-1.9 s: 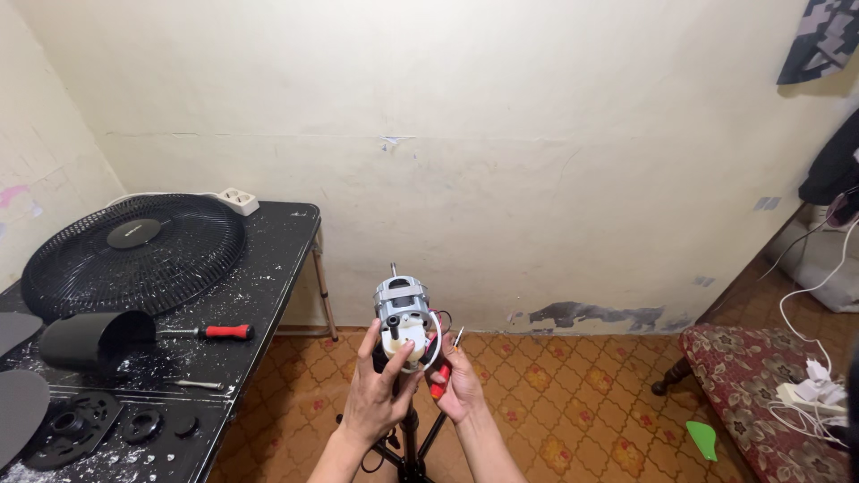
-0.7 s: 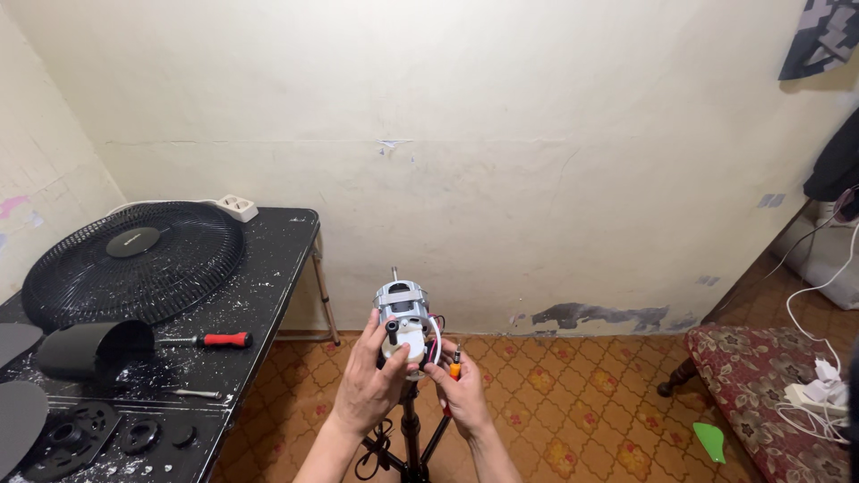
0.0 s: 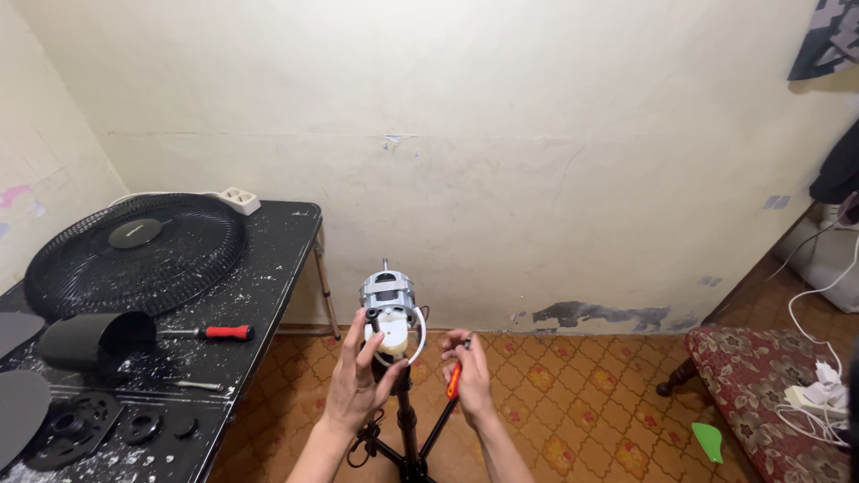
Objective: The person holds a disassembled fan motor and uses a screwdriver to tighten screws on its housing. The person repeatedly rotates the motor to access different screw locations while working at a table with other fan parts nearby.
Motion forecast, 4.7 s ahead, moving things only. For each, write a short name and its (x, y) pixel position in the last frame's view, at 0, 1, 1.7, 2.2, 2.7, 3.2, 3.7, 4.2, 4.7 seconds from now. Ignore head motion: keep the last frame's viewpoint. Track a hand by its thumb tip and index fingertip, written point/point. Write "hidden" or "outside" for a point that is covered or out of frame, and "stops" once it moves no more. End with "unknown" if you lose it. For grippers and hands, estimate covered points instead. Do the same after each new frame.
silver fan motor with white gearbox: (389, 307) (390, 330) stops
small red and orange screwdriver: (456, 374) (286, 406) (230, 363) (214, 360) (211, 367) stops
small metal screw: hidden hidden hidden hidden hidden (205, 445) (333, 401) (309, 405) (284, 409)
left hand: (403, 364)/(380, 332) (153, 470)/(148, 455) outside outside outside (190, 445)/(207, 446) (327, 401)/(344, 405) (245, 391)/(309, 335) (213, 384)/(275, 323)
right hand: (457, 345)/(449, 332) (300, 405)/(287, 376) (248, 364)/(248, 353) (236, 361)/(239, 353) (255, 357)/(253, 336) (259, 428)/(249, 415) (337, 409)/(334, 397) (328, 420)/(319, 402) (331, 427)/(322, 401)

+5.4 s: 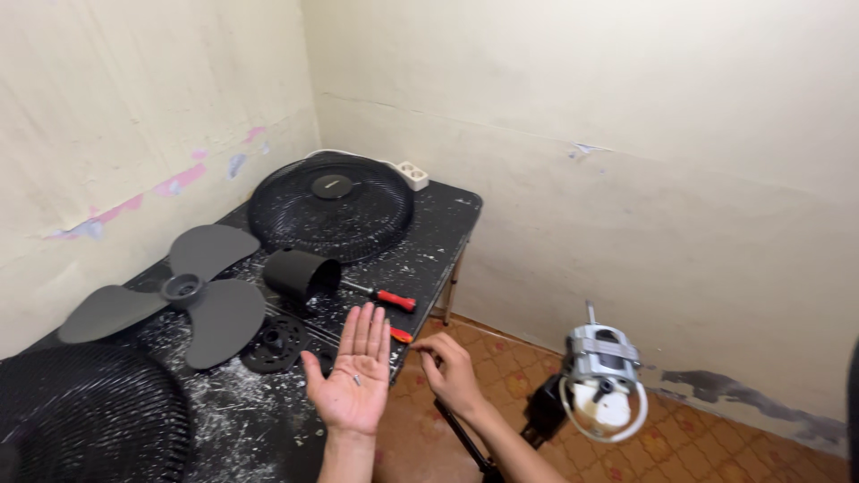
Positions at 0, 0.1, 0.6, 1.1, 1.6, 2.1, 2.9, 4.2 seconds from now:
small red and orange screwdriver: (399, 334) (399, 334) (392, 318) (424, 360) (475, 398) (586, 471) outside outside
small metal screw: (356, 380) (330, 376) (315, 370) (384, 366) (444, 392) (510, 408) (608, 431) (609, 418)
left hand: (298, 348)/(359, 307) (272, 347)/(333, 305) (259, 340)/(317, 302) (341, 320)/(400, 295) (429, 334)/(489, 321) (549, 430)/(560, 441) (595, 425)/(609, 429) (605, 419)/(606, 406)
right hand: (426, 354)/(416, 347) (405, 344)/(399, 336) (397, 325)/(401, 316) (423, 365)/(408, 348) (473, 405)/(473, 391) (582, 460)/(586, 445) outside outside/(657, 470)

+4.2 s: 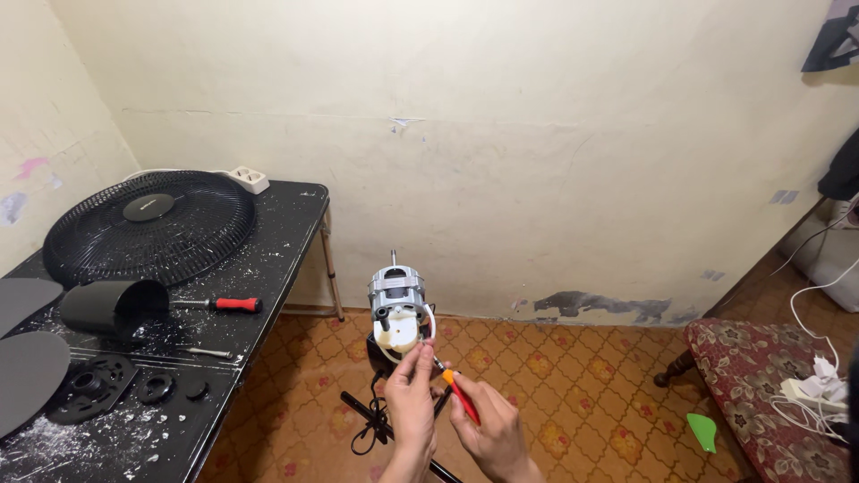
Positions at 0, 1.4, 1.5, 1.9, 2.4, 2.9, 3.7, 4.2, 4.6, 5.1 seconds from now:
small red and orange screwdriver: (455, 386) hidden hidden hidden hidden hidden hidden hidden (472, 371) (443, 376)
left hand: (424, 350)/(430, 340) (427, 349)/(435, 345) (427, 349)/(435, 344) (418, 350)/(432, 348) (401, 367)/(362, 325) (419, 353)/(390, 295) (423, 341)/(384, 302) (423, 340)/(382, 300) (417, 339)/(379, 299) (409, 330)/(373, 290)
right hand: (455, 399)/(460, 376) (435, 362)/(435, 343) (433, 362)/(434, 343) (430, 348)/(432, 338) (427, 339)/(431, 333) (424, 334)/(427, 331) (422, 337)/(425, 336) (427, 350)/(425, 330) (458, 361)/(452, 344) (439, 382)/(440, 345)

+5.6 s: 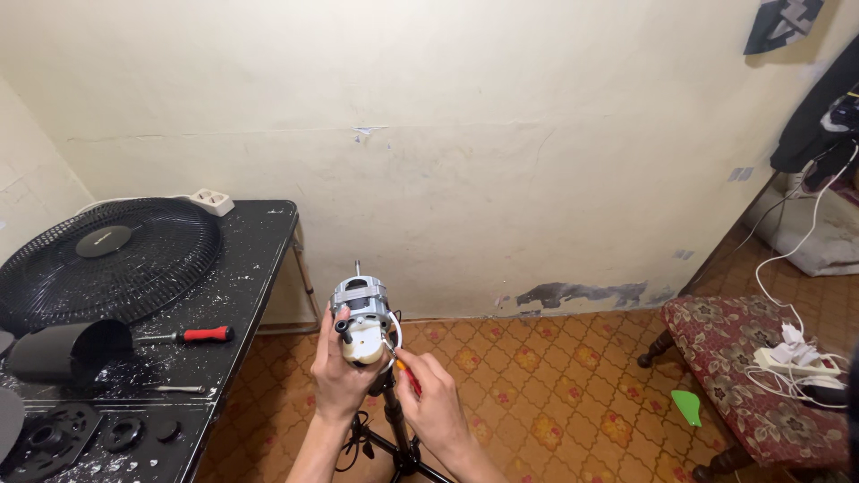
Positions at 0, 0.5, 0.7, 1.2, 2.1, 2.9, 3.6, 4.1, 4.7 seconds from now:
left hand: (390, 347)/(341, 307) (390, 349)/(341, 309) (389, 348)/(342, 310) (391, 351)/(346, 311) (390, 346)/(342, 309) (393, 340)/(346, 306) (386, 381)/(391, 373) (381, 356)/(393, 355) (380, 358)/(397, 354)
right hand: (401, 375)/(399, 350) (401, 381)/(400, 349) (402, 373)/(402, 356) (403, 377)/(402, 362) (404, 390)/(405, 370) (409, 387)/(418, 358) (396, 381)/(411, 352) (395, 404)/(403, 362) (391, 403)/(410, 367)

